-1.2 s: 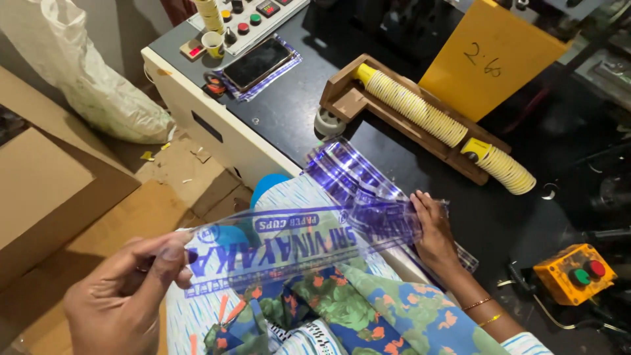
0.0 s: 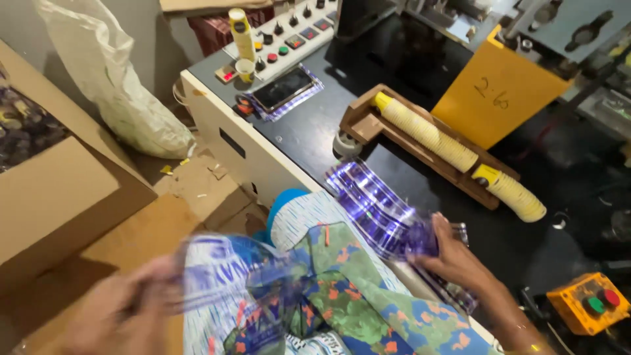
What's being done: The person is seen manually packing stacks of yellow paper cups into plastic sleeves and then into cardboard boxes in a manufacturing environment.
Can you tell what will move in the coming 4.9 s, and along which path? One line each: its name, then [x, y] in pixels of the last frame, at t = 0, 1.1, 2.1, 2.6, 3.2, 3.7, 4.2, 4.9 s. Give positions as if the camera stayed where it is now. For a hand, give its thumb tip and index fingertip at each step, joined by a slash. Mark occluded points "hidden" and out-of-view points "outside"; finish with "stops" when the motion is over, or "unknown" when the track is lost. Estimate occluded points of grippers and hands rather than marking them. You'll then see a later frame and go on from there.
clear plastic sleeve with purple print: [291, 268] [392, 275] [383, 266] [380, 275] [314, 204] [304, 195] [297, 195] [290, 151]
long stack of yellow paper cups: [426, 133] [426, 133] [426, 133] [426, 133] [430, 135] [416, 145] [393, 143] [316, 250]
right hand: [414, 255]/[433, 215] [381, 238]/[374, 231] [380, 240]/[385, 241] [380, 246]/[386, 251] [451, 168]/[462, 157] [441, 167]/[436, 158] [389, 115]/[368, 120] [303, 220]/[291, 171]

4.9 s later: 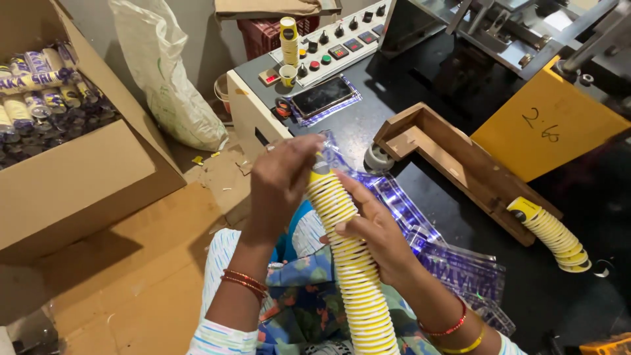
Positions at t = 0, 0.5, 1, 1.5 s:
clear plastic sleeve with purple print: [333, 158] [337, 162] [305, 226] [302, 278]
long stack of yellow paper cups: [353, 261] [359, 257] [340, 275] [317, 289]
left hand: [315, 154]/[318, 138] [351, 227]/[353, 218] [350, 307]/[347, 298] [421, 320]/[427, 304]
right hand: [337, 228]/[328, 177] [370, 231]/[351, 196] [387, 352]/[369, 299] [343, 287]/[328, 260]

